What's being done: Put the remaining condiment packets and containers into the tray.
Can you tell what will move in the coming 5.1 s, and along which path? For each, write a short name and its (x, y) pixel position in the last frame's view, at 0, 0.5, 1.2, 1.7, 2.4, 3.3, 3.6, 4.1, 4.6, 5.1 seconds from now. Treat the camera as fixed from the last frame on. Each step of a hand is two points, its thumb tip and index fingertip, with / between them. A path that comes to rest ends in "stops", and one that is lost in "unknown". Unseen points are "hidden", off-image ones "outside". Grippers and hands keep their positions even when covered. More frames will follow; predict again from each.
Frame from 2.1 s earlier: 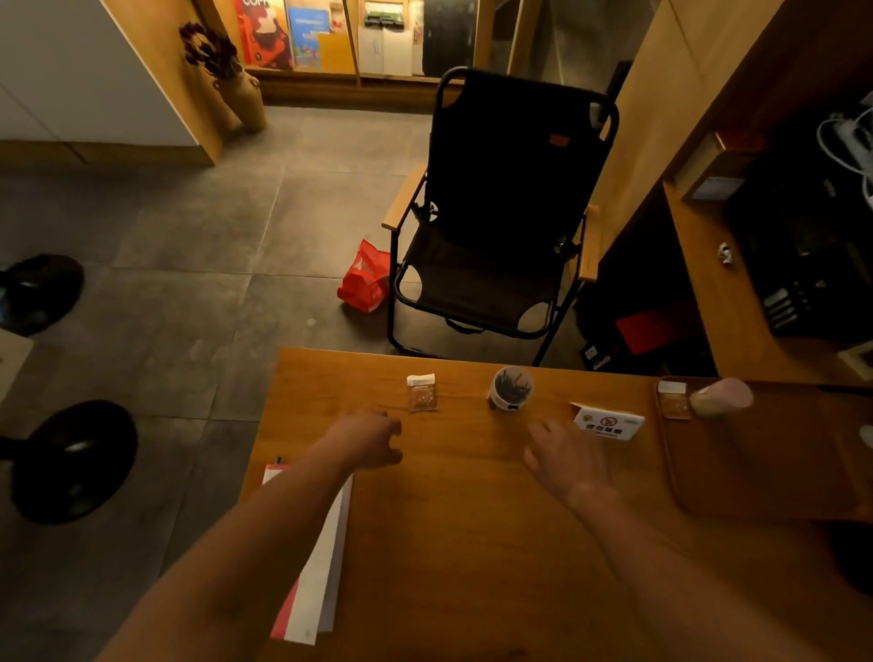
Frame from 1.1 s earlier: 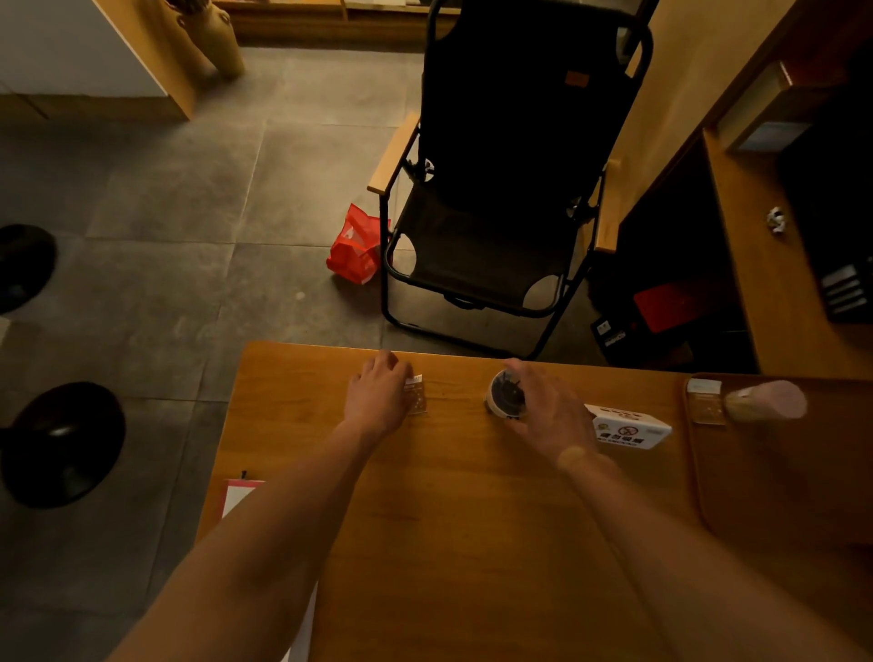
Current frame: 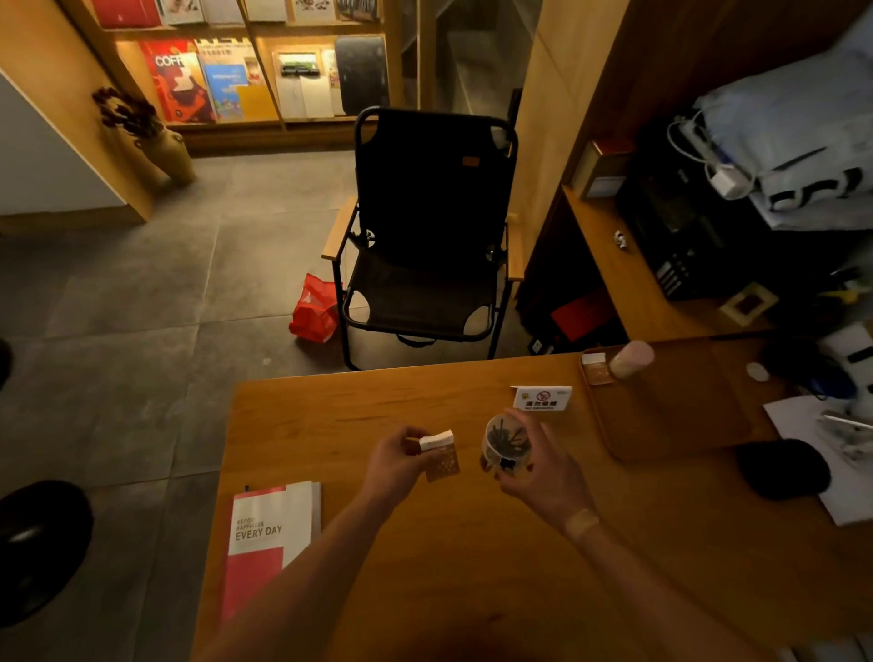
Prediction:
orange condiment packet with white top: (439, 456) (543, 492) (664, 486) (636, 461) (667, 427) (668, 385) (665, 387) (674, 384) (665, 376) (658, 363)
clear round container with dark contents: (506, 444) (633, 499) (762, 499) (724, 469) (733, 413) (712, 373) (712, 375) (720, 372) (716, 367) (705, 350)
left hand: (436, 450)/(430, 436) (537, 480)/(538, 470) (655, 468)/(658, 467) (625, 444)/(628, 442) (661, 414)/(661, 407) (665, 385)/(658, 367) (661, 391)/(651, 367) (700, 430)/(682, 393) (694, 420)/(674, 384) (687, 404)/(668, 369)
right hand: (493, 476)/(506, 410) (621, 531)/(635, 459) (744, 529)/(758, 458) (711, 497)/(723, 435) (725, 438)/(729, 386) (709, 394)/(711, 351) (709, 396)/(712, 351) (729, 418)/(730, 372) (722, 416)/(724, 369) (714, 393)/(712, 350)

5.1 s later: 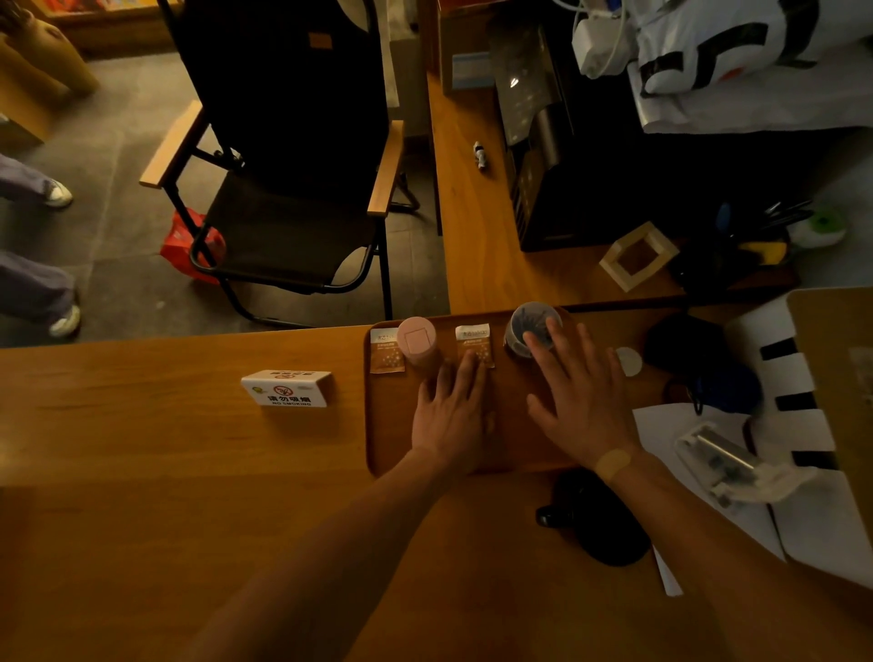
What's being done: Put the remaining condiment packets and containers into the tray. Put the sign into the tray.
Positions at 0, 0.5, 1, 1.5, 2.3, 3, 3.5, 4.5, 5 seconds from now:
left hand: (494, 409)/(481, 356) (493, 404)/(481, 351) (490, 404)/(480, 349) (447, 450)/(438, 410) (224, 573)/(237, 535) (234, 526)/(243, 476) (240, 424)/(244, 412) (257, 398)/(259, 374) (256, 411)/(254, 388)
right hand: (530, 397)/(535, 333) (526, 394)/(535, 327) (524, 394)/(531, 325) (493, 439)/(494, 404) (351, 560)/(356, 533) (293, 566)/(312, 493) (312, 558)/(332, 497) (312, 557)/(328, 496) (327, 553)/(343, 498)

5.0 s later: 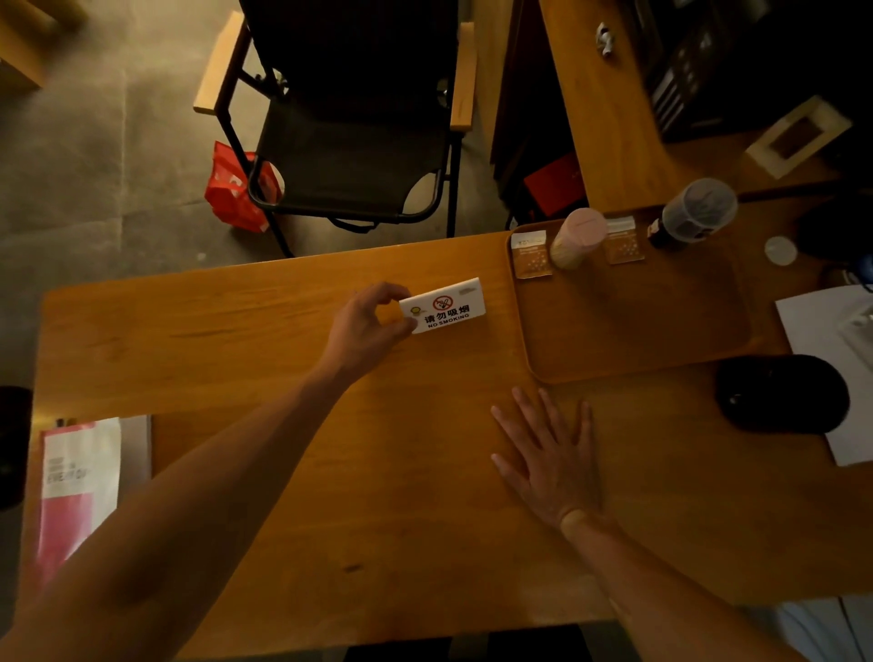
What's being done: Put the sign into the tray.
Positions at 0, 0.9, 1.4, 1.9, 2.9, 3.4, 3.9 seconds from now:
white no-smoking sign: (443, 307) (561, 305) (589, 310) (581, 315) (581, 319) (579, 327) (577, 329)
left hand: (412, 321)/(408, 297) (526, 320)/(522, 295) (552, 321)/(554, 292) (543, 329)/(545, 300) (544, 322)/(547, 303) (541, 330)/(543, 312) (540, 331)/(540, 315)
right hand: (498, 453)/(501, 403) (589, 439)/(625, 397) stops

